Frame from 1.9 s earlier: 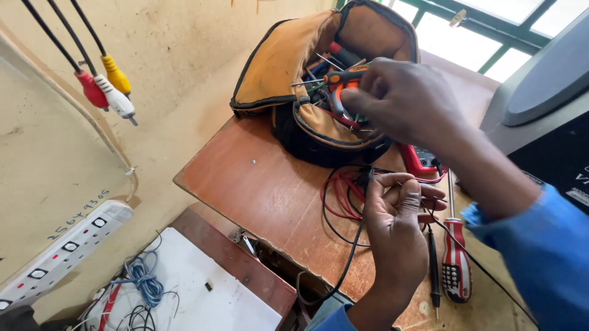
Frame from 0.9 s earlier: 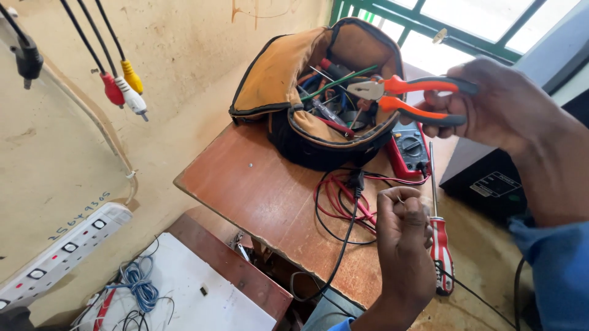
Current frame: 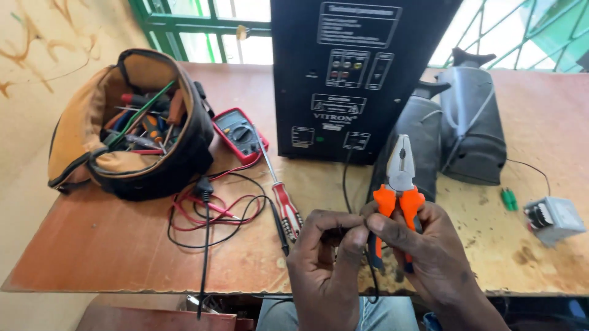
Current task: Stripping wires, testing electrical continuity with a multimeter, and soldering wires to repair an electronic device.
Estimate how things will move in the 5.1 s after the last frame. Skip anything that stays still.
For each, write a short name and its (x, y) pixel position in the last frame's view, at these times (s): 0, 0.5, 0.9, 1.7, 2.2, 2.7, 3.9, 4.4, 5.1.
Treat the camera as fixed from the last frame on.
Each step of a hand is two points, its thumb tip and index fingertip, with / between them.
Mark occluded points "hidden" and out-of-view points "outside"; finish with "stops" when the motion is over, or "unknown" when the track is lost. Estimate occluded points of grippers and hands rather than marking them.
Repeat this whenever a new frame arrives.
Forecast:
orange-handled pliers: (399, 195) (443, 205) (432, 219) (402, 252) (403, 253) (447, 306) (471, 239) (443, 264) (420, 298)
thin black speaker wire: (364, 223) (407, 241) (391, 236) (385, 235) (381, 236) (407, 268) (368, 232) (368, 225) (359, 227)
left hand: (361, 228)/(362, 222) (411, 240)/(400, 237) (395, 231)/(391, 235) (396, 239)/(395, 238) (389, 239)/(390, 242) (406, 276)/(394, 286) (377, 236)/(365, 253) (365, 222)/(366, 245) (356, 223)/(362, 237)
right hand: (371, 219)/(393, 241) (411, 235)/(409, 225) (417, 229)/(397, 242) (395, 269)/(381, 272) (401, 265)/(397, 282) (434, 320)/(425, 327) (436, 240)/(422, 240) (416, 220)/(414, 231) (404, 275)/(398, 233)

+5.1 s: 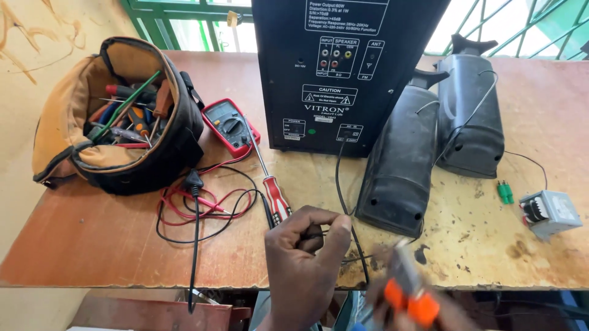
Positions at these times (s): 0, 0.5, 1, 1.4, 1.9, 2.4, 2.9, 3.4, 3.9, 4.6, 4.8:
orange-handled pliers: (410, 292) (384, 253) (382, 257) (399, 267) (418, 279) (414, 274) (410, 269) (440, 188) (185, 105) (135, 121) (135, 121)
thin black speaker wire: (348, 222) (364, 236) (365, 242) (374, 262) (389, 271) (403, 261) (402, 258) (333, 208) (299, 193) (270, 204) (250, 206)
left hand: (345, 217)/(351, 232) (363, 235)/(365, 243) (365, 241)/(366, 250) (375, 264)/(366, 277) (391, 274)/(381, 285) (395, 270)/(384, 280) (402, 258)/(389, 269) (326, 203)/(329, 217) (295, 196)/(301, 198) (264, 206)/(272, 204) (242, 209)/(254, 205)
right hand: (394, 270)/(390, 226) (369, 267)/(358, 288) (365, 264)/(366, 281) (396, 293)/(381, 251) (425, 288)/(422, 308) (427, 245)/(470, 272) (410, 242)/(453, 273) (466, 168)/(439, 183) (169, 143)/(149, 134) (210, 136)/(216, 110) (219, 148)/(232, 106)

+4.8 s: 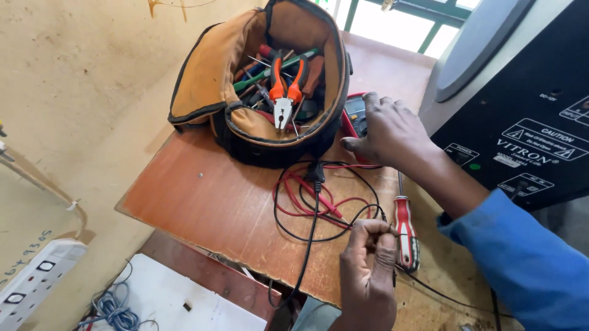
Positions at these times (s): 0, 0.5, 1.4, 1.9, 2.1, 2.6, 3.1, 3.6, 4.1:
red multimeter: (361, 124) (394, 89) (422, 138) (387, 124) (379, 108) (369, 108) stops
black power plug with cord: (316, 173) (316, 173) (316, 173) (316, 173) (316, 173) (316, 173) (323, 159) (283, 64) (295, 42)
thin black speaker wire: (394, 234) (371, 223) (388, 229) (354, 227) (353, 234) (342, 269) (373, 290) (373, 289) (357, 288)
left hand: (388, 235)/(395, 233) (363, 209)/(372, 205) (376, 188)/(396, 168) (345, 200)/(325, 172) (344, 211)/(339, 190) (343, 255)/(348, 245) (378, 277)/(390, 280) (387, 278)/(398, 283) (357, 283)/(362, 277)
right hand: (344, 145)/(371, 104) (384, 97)/(404, 74) (403, 192)/(435, 118) (354, 152)/(411, 92) (339, 118)/(406, 78) (336, 141)/(388, 93) (326, 183)/(326, 172) (282, 84)/(287, 87) (335, 178)/(336, 186)

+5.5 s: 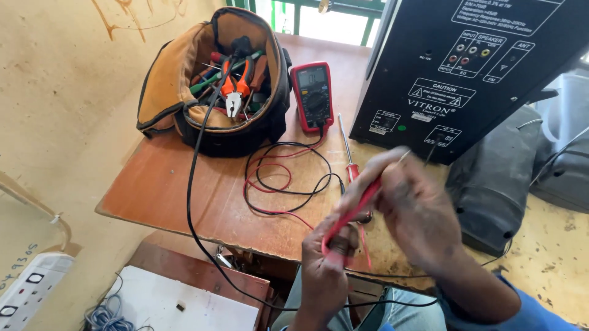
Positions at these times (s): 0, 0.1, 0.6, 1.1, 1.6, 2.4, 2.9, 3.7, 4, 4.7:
red test probe: (364, 198) (406, 150) (392, 145) (363, 177) (363, 194) outside (487, 229) (438, 227) (423, 223) (386, 214)
black test probe: (342, 188) (342, 188) (342, 188) (342, 188) (356, 200) outside (445, 210) (405, 207) (395, 205) (366, 199)
thin black speaker wire: (344, 253) (344, 241) (363, 265) (350, 272) (309, 251) (423, 201) (433, 191) (390, 188) (378, 185) (345, 177)
left hand: (346, 221)/(347, 246) (343, 226)/(357, 214) (366, 261)/(382, 270) (355, 272)/(356, 283) (308, 257)/(323, 249) (429, 208)/(424, 194) (435, 197)/(430, 186) (390, 194)/(393, 194) (382, 192)/(383, 192) (352, 184)/(353, 181)
right hand: (392, 172)/(364, 182) (432, 132)/(398, 135) (399, 95)/(375, 110) (367, 197)/(368, 184) (364, 205)/(357, 195) outside (452, 222)/(448, 222) (410, 222)/(411, 221) (400, 220)/(400, 217) (367, 213)/(369, 206)

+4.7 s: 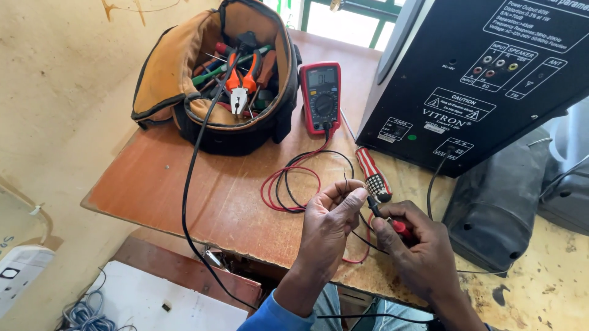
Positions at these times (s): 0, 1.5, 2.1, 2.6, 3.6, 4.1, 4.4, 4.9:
red test probe: (399, 226) (403, 196) (406, 199) (406, 200) (408, 199) (409, 200) (408, 199) (392, 220)
black test probe: (375, 208) (398, 255) (399, 257) (397, 258) (399, 258) (400, 259) (401, 258) (394, 259)
thin black speaker wire: (357, 184) (384, 213) (384, 214) (382, 215) (383, 212) (384, 212) (385, 211) (372, 213)
left hand: (364, 192)/(364, 189) (394, 215)/(391, 217) (396, 217)/(392, 224) (395, 219)/(393, 220) (396, 218)/(395, 220) (396, 218)/(394, 222) (397, 218)/(396, 222) (371, 210)/(366, 206)
right hand: (377, 224)/(377, 215) (382, 187)/(383, 205) (382, 193)/(380, 200) (383, 193)/(382, 202) (385, 193)/(385, 202) (388, 192)/(386, 200) (389, 191)/(387, 201) (374, 229)/(387, 201)

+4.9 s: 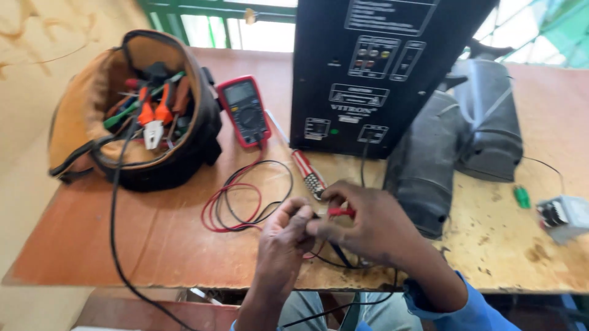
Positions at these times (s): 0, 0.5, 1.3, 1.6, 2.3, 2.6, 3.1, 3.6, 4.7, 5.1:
red test probe: (341, 212) (315, 158) (254, 190) (263, 171) stops
black test probe: (339, 252) (315, 143) (218, 182) (218, 182) (218, 182) (218, 182) hidden hidden hidden hidden
thin black speaker wire: (311, 213) (306, 248) (319, 231) (330, 204) (445, 196) (444, 168) outside (578, 180) (576, 215) (582, 211)
small grey transformer: hidden (569, 214) (569, 214) (569, 214) (569, 214) (569, 214) outside outside (587, 201) outside
left hand: (309, 211)/(305, 207) (293, 242)/(308, 258) (311, 231)/(328, 234) (328, 210)/(341, 223) (455, 197)/(451, 208) (450, 164)/(452, 174) outside (574, 182)/(565, 183) (564, 218)/(573, 194) (561, 211)/(580, 191)
right hand: (311, 229)/(324, 198) (317, 158)/(310, 148) (261, 181)/(252, 178) (366, 189)/(334, 195) (518, 176)/(511, 185) (509, 191)/(506, 189) (560, 207)/outside outside outside outside

